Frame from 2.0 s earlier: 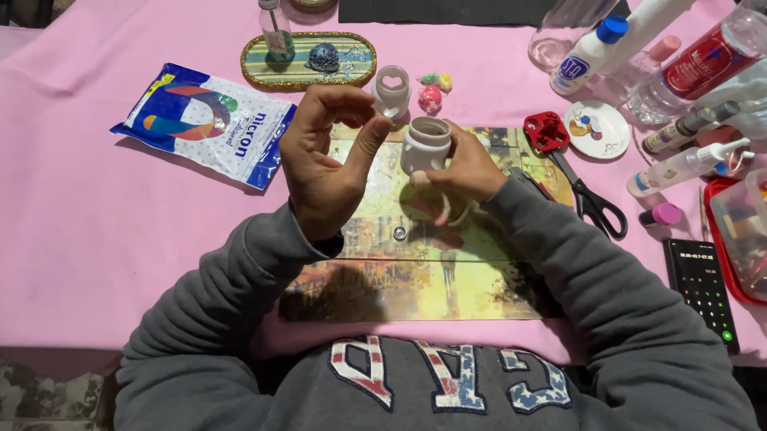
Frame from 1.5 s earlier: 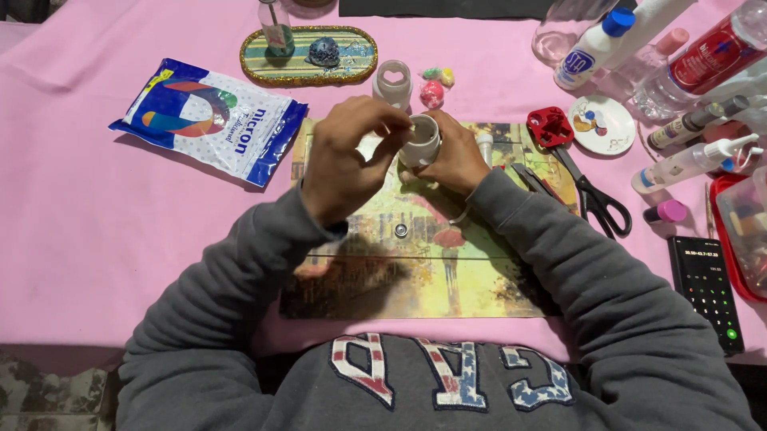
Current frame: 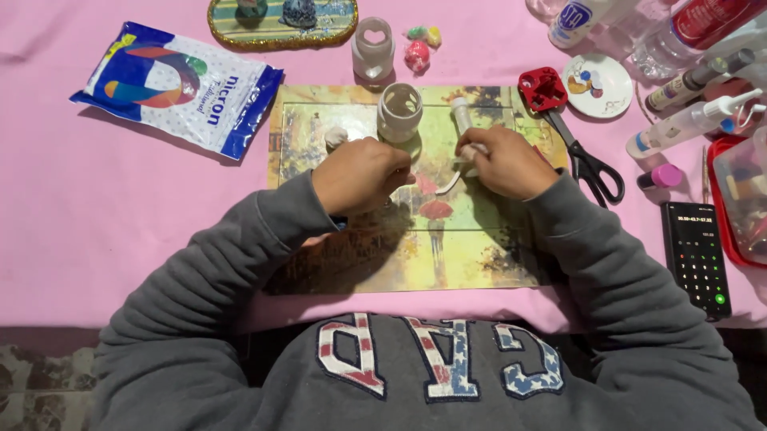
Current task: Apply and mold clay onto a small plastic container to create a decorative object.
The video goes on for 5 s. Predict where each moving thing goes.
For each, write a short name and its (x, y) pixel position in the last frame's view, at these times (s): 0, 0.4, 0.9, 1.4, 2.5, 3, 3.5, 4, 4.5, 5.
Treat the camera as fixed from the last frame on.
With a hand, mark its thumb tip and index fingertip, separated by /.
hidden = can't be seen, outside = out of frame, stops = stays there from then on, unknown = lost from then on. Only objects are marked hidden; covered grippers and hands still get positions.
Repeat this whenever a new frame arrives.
translucent syringe clay extruder: (463, 127) (511, 98) (502, 105) (497, 115) (482, 208) (499, 246) (507, 262) (505, 256) (503, 249) (500, 240)
short clay scrap: (449, 184) (410, 169) (365, 151) (325, 135) (339, 159) stops
left hand: (406, 179)/(395, 179) (444, 211)/(441, 184) (352, 144)/(346, 141) (343, 145)/(344, 136) (443, 207)/(430, 197) (462, 233)/(451, 235) (487, 251)/(466, 250) (473, 223)/(463, 225) (471, 215)/(463, 218) (476, 203)/(465, 199)
right hand: (464, 149)/(457, 147) (560, 100)/(514, 109) (528, 133)/(516, 129) (510, 144)/(503, 140) (523, 180)/(459, 223) (560, 191)/(502, 236) (549, 178)/(509, 245) (545, 194)/(493, 244) (530, 191)/(492, 242) (558, 151)/(476, 202)

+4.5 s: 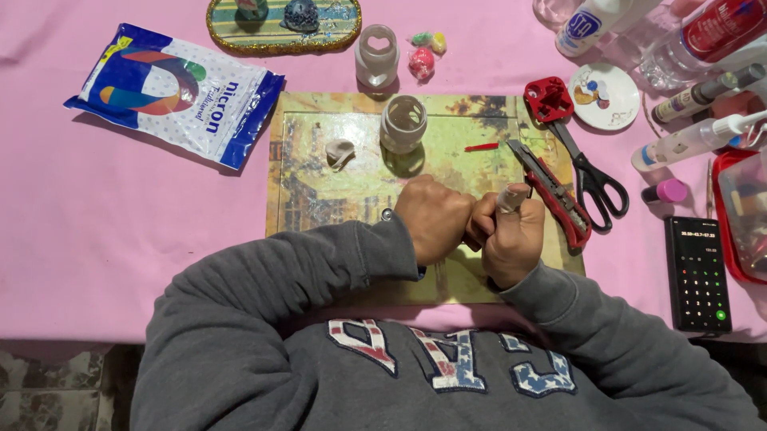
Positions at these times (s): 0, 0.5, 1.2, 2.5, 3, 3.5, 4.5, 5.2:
translucent syringe clay extruder: (494, 223) (489, 210) (482, 195) (478, 200) (479, 195) (473, 204) hidden (481, 174)
left hand: (468, 214)/(460, 217) (473, 201)/(462, 197) (457, 190)/(445, 195) (469, 191)/(448, 195) (475, 186)/(453, 188) (478, 186)/(450, 197) (477, 195)/(451, 198) (440, 178)/(439, 150)
right hand: (523, 188)/(488, 237) (548, 147)/(473, 196) (545, 124)/(479, 195) (507, 122)/(463, 191) (513, 116)/(460, 186) (494, 128)/(462, 200) (501, 119)/(470, 197) (567, 104)/(519, 162)

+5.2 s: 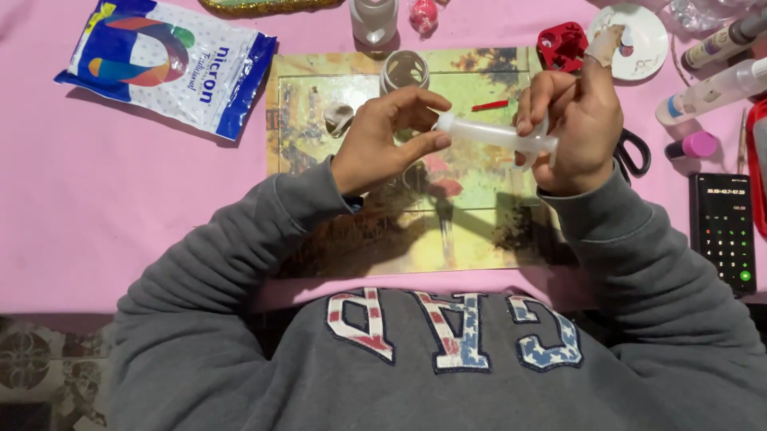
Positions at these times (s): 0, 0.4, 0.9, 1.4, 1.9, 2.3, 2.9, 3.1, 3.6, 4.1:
translucent syringe clay extruder: (494, 135) (488, 145) (507, 163) (507, 160) (508, 158) (508, 156) (510, 158) (513, 160) (517, 149) (486, 137)
long thin clay strip: (399, 158) (399, 158) (399, 158) (399, 158) (399, 158) (404, 158) (410, 157) (411, 158) (415, 174) (406, 171)
left hand: (449, 142)/(448, 110) (454, 159)/(452, 115) (497, 158)/(475, 156) (500, 141)/(475, 157) (508, 144)/(477, 163) (493, 168)/(482, 98) (461, 151)/(457, 130) (459, 153)/(459, 136) (448, 146)/(456, 138) (433, 126)/(443, 118)
right hand: (592, 49)/(537, 119) (577, 64)/(528, 124) (555, 62)/(504, 147) (532, 63)/(495, 154) (519, 72)/(490, 159) (600, 71)/(558, 139) (615, 89)/(565, 148) (608, 90)/(567, 146) (600, 88)/(563, 132) (470, 172)/(481, 168)

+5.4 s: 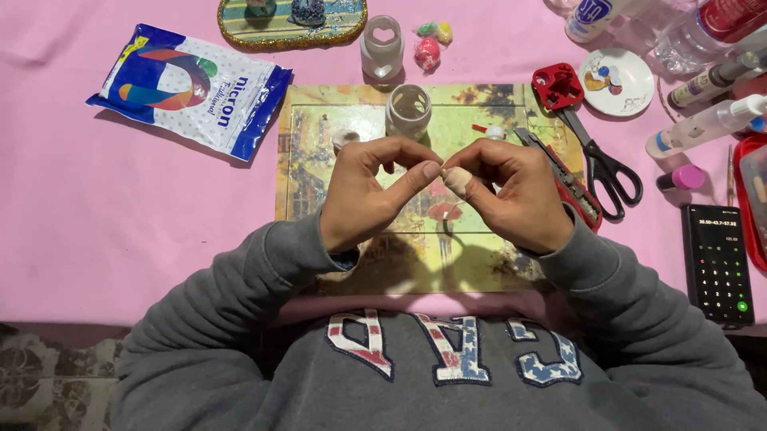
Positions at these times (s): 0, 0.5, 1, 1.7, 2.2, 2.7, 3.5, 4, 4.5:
white jar with heart cutouts: (409, 113) (409, 113) (413, 112) (431, 208) (437, 163) (454, 178) (437, 187) (444, 193) (444, 196)
long thin clay strip: (441, 186) (470, 213) (476, 212) (493, 212) (498, 194) (515, 192) (499, 195) (478, 193) (461, 187)
left hand: (442, 167)/(442, 161) (438, 153)/(374, 69) (438, 136)/(399, 60) (430, 234)/(456, 176) (429, 169)/(473, 153) (448, 175)/(477, 150) (457, 211)/(463, 153) (465, 217)/(467, 162) (466, 218)/(458, 184)
right hand: (445, 172)/(441, 170) (470, 166)/(474, 172) (485, 160)/(485, 165) (510, 193)/(505, 195) (515, 177)/(505, 182) (529, 177)/(520, 177) (505, 176)/(505, 169) (487, 180)/(483, 167) (472, 188)/(473, 172)

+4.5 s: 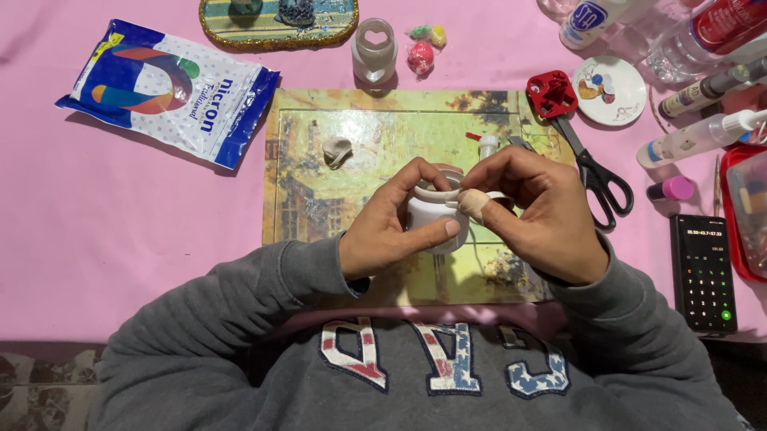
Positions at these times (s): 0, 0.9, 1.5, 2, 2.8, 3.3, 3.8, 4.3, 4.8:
white jar with heart cutouts: (437, 213) (439, 214) (442, 218) (441, 218) (442, 221) (442, 221) (443, 227) (440, 236) (443, 221)
long thin clay strip: (453, 196) (447, 202) (442, 200) (452, 203) (451, 202) (455, 203) (456, 207) (453, 214) (453, 199)
left hand: (457, 227)/(450, 192) (454, 209)/(447, 208) (453, 212)/(448, 210) (438, 189)/(445, 206) (447, 208)/(444, 212) (443, 204)/(441, 210) (442, 208)/(443, 213) (435, 213)/(438, 220) (431, 197)/(434, 206)
right hand: (464, 197)/(465, 180) (469, 193)/(463, 180) (462, 200)/(461, 186) (468, 206)/(467, 194) (465, 200)/(462, 176) (473, 208)/(471, 184) (471, 206)/(467, 186) (465, 221)/(462, 210) (480, 264)/(441, 172)

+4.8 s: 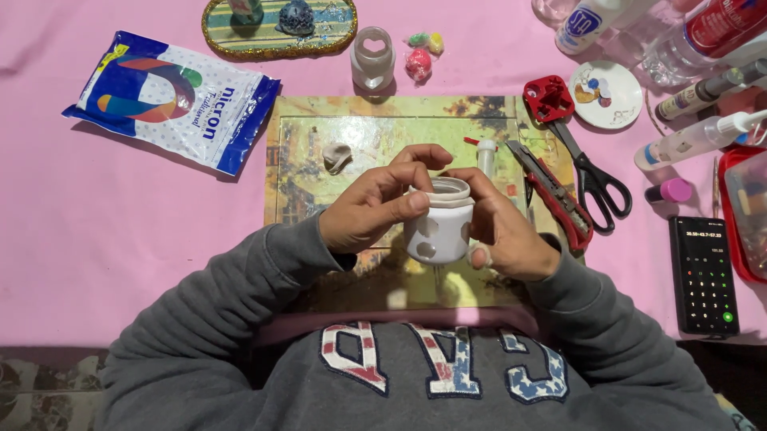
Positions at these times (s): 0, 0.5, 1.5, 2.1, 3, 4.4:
white jar with heart cutouts: (439, 223) (442, 223) (431, 235) (432, 238) (431, 252) (431, 243)
long thin clay strip: (447, 201) (450, 210) (460, 222) (451, 218) (448, 226) (451, 226)
left hand: (425, 200)/(429, 209) (435, 216)/(421, 214) (429, 216)/(421, 222) (434, 218)/(427, 225) (429, 211)/(426, 233) (434, 229)/(426, 228)
right hand: (475, 264)/(437, 176) (434, 261)/(441, 182) (459, 250)/(471, 228) (464, 215)/(468, 216) (459, 235)/(450, 233) (464, 238)/(448, 201)

